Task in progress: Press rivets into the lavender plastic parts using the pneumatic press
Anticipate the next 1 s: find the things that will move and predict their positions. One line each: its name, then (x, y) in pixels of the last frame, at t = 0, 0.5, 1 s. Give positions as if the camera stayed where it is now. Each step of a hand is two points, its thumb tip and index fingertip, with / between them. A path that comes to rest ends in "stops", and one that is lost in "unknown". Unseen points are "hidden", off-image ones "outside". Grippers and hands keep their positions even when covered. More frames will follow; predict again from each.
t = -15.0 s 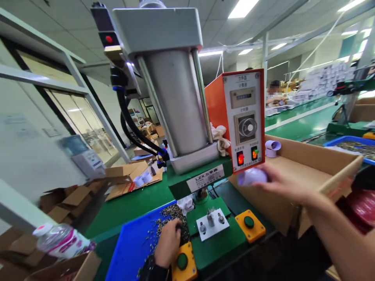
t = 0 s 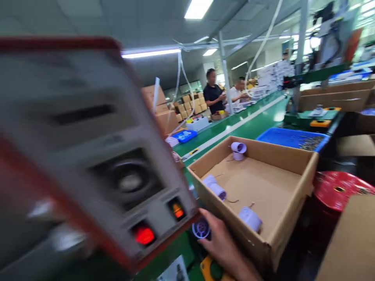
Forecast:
lavender plastic cup-shaped part: (201, 227) (192, 259) outside
right hand: (203, 242)/(194, 214) (196, 270)/(193, 236) outside

